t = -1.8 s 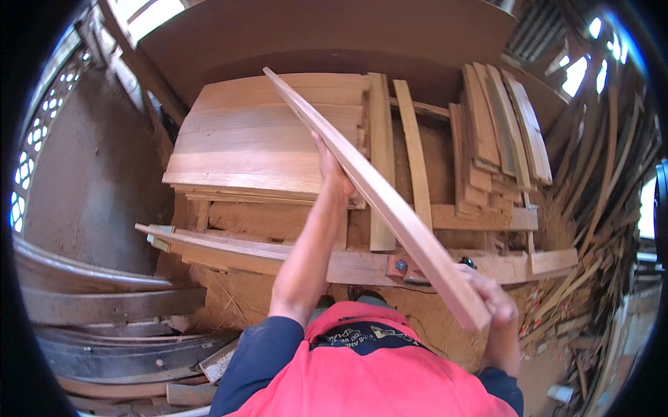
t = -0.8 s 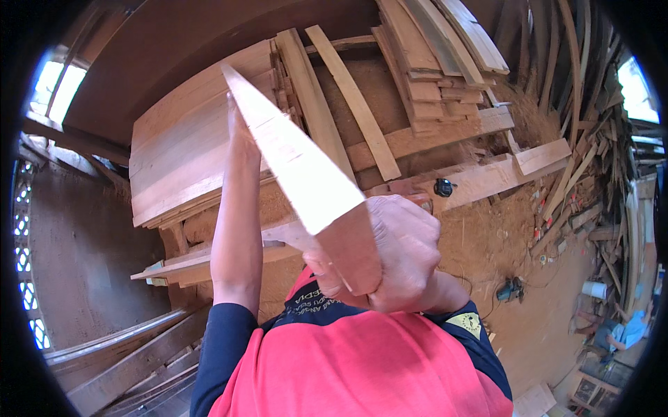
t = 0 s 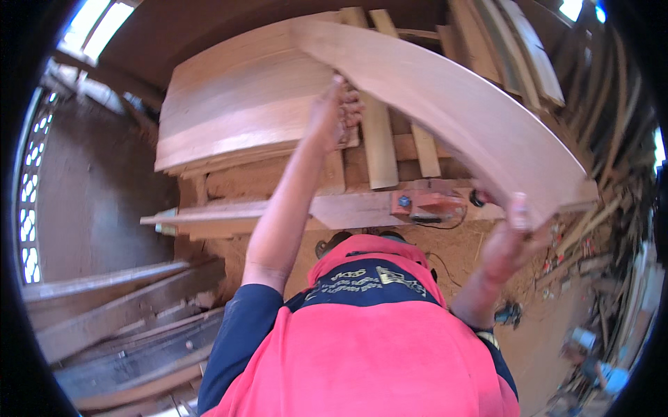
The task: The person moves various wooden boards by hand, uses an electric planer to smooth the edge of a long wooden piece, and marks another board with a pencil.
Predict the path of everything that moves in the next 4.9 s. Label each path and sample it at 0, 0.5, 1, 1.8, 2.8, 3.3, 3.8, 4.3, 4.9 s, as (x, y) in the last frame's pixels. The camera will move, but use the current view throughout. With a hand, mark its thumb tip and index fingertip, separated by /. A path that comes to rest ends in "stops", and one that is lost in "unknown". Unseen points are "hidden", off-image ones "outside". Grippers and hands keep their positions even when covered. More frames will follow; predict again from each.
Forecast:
wide wavy-edged wooden board: (459, 109) (386, 117) (339, 107) (327, 79) stops
straight pale wooden plank: (224, 210) (224, 210) (224, 210) (197, 222) (142, 221) (208, 216) (201, 213) (200, 218) (185, 202)
long narrow wooden plank: (219, 220) (219, 220) (219, 220) (200, 232) (141, 233) (211, 225) (205, 221) (214, 251) (229, 242)
left hand: (337, 78)/(348, 85) (245, 224)/(237, 227) (288, 256)/(284, 255) (331, 328)/(341, 326) (324, 317)/(332, 315) (275, 284)/(285, 280) (199, 205)/(196, 230) (212, 244)/(208, 246) (218, 235)/(216, 238)
right hand: (521, 196)/(531, 177) (471, 234)/(458, 222) (367, 204)/(356, 214) (257, 226)/(260, 216) (137, 242)/(151, 223) (285, 215)/(285, 205) (294, 209)/(305, 208) (225, 225)/(225, 213) (223, 200)/(232, 191)

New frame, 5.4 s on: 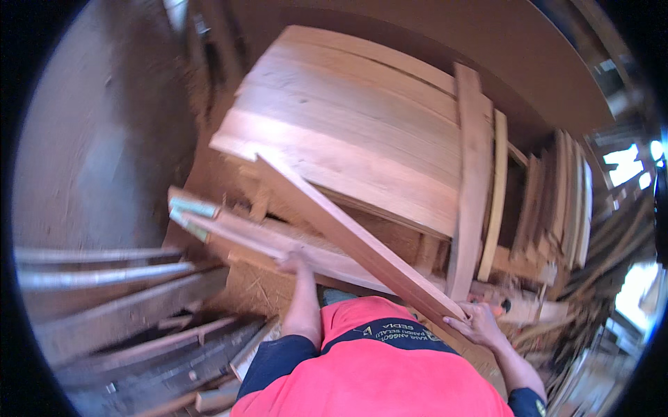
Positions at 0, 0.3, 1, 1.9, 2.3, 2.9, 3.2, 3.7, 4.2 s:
wide wavy-edged wooden board: (473, 177) (473, 177) (473, 177) (469, 165) (490, 207) (496, 231) (495, 228) (500, 225) (506, 203)
straight pale wooden plank: (360, 240) (377, 226) (392, 265) (337, 121) (375, 93) (397, 98) (396, 103) (401, 101) (400, 98)
long narrow wooden plank: (280, 253) (285, 250) hidden (327, 254) stops
left hand: (291, 249)/(275, 252) (292, 236)/(264, 240) (402, 253)/(380, 243) (295, 98)/(270, 101) (366, 56)/(343, 53) (390, 64)/(372, 63) (387, 66)/(367, 68) (391, 72)/(375, 68) (384, 75)/(380, 68)
right hand: (446, 320)/(451, 312) (461, 306)/(464, 298) (458, 231)/(449, 230) (461, 171)/(492, 164) (476, 230)/(505, 225) (460, 285)/(492, 281) (459, 286)/(493, 281) (460, 286)/(494, 280) (469, 269)/(506, 260)

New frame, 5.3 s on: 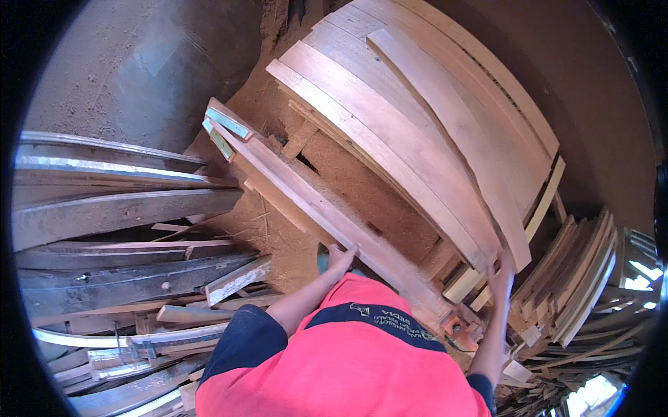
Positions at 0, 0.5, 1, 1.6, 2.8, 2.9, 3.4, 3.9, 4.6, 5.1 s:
wide wavy-edged wooden board: (464, 130) (477, 137) stops
long narrow wooden plank: (297, 198) (316, 210) (317, 278) (307, 274) (297, 242) (302, 243) (312, 218) (317, 218) stops
orange electric planer: (462, 332) (462, 332) (464, 333) (463, 328) (466, 324) (469, 324) (467, 320) (391, 284) (324, 238) (252, 161)
left hand: (358, 245)/(341, 247) (395, 266)/(365, 261) (330, 319)/(343, 302) (322, 331)/(333, 313) (332, 339)/(343, 319) (331, 337)/(342, 313) (386, 271)/(359, 262) (325, 304)/(323, 302) (296, 313)/(300, 313) (284, 321)/(292, 321)
right hand: (489, 261)/(499, 254) (468, 348)/(489, 335) (467, 346)/(471, 337) (462, 342)/(463, 334) (470, 335)/(472, 330) (472, 332)/(473, 324) (471, 329)/(474, 328) (406, 293)/(401, 293) (338, 246)/(345, 256) (234, 151)/(240, 140)

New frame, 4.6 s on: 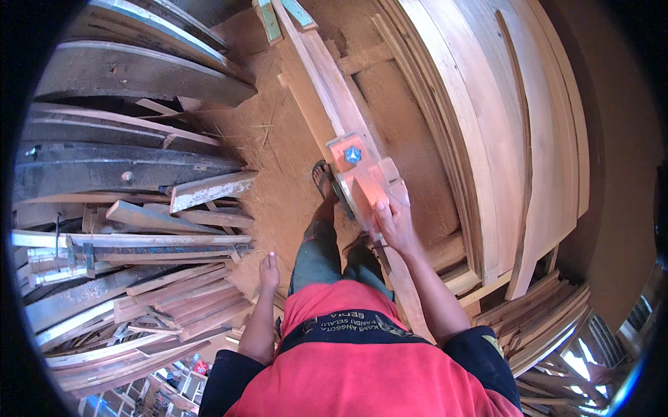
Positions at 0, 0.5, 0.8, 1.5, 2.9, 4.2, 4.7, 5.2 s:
orange electric planer: (364, 182) (303, 51) (325, 96) (397, 267) (294, 42) (365, 187) (290, 32) outside
left hand: (271, 253)/(274, 254) (253, 259)/(261, 260) (257, 261)/(264, 261) (278, 277)/(282, 275) (255, 243)/(265, 245) (269, 250)/(276, 252) (244, 222)/(255, 226) (246, 230)/(257, 232)
right hand: (379, 199)/(375, 213) (297, 28)/(305, 23) (322, 81)/(328, 84) (407, 292)/(404, 285) (291, 18)/(299, 30) (380, 204)/(378, 214) (297, 20)/(304, 41) outside

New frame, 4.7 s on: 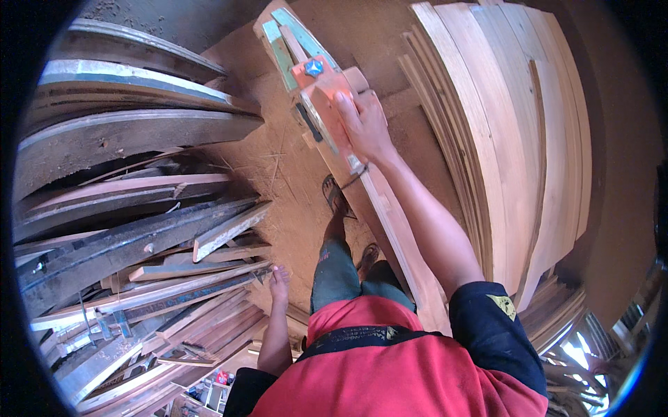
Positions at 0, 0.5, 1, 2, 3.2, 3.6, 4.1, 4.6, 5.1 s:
orange electric planer: (329, 104) (291, 39) (372, 193) (420, 301) (300, 57) (297, 44) (395, 235) (429, 321) (418, 293)
left hand: (274, 266)/(283, 266) (277, 275)/(286, 272) (299, 284)/(306, 281) (319, 297)/(322, 295) (275, 263)/(284, 263) (277, 278)/(285, 277) (295, 283)/(302, 279) (317, 303)/(320, 299) (301, 295)/(306, 293)
right hand: (340, 95)/(342, 111) outside/(282, 2) (374, 181)/(369, 181) (427, 324)/(424, 313) (299, 30)/(299, 43) (291, 1)/(288, 13) (404, 236)/(396, 232) (440, 341)/(433, 333) (427, 316)/(421, 307)

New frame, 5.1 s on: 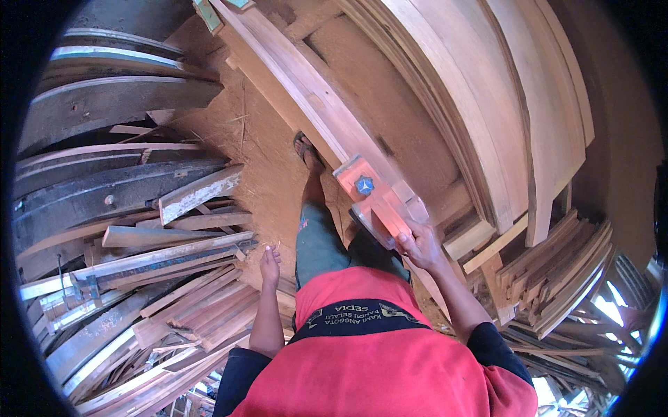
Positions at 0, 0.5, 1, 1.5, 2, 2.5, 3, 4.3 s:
wide wavy-edged wooden board: (535, 104) (535, 104) (535, 104) (535, 104) (535, 104) (535, 104) (535, 104) (473, 151)
long narrow wooden plank: (303, 104) (303, 104) (303, 104) (303, 104) (303, 104) (303, 104) (303, 104) (350, 170)
orange electric planer: (380, 205) (293, 87) (232, 18) outside (370, 155) (445, 297) (446, 286) (460, 305)
left hand: (266, 246)/(275, 247) (231, 222)/(243, 226) (228, 209)/(240, 213) (224, 207)/(238, 209) (243, 197)/(254, 201) (280, 218)/(281, 218) (281, 217)/(281, 213) (414, 215)/(408, 196)
right hand: (397, 234)/(392, 229) (299, 88)/(309, 106) (219, 2)/(233, 14) outside (378, 196)/(381, 160) (442, 321)/(454, 302) (450, 304)/(452, 295) (490, 301)/(492, 291)

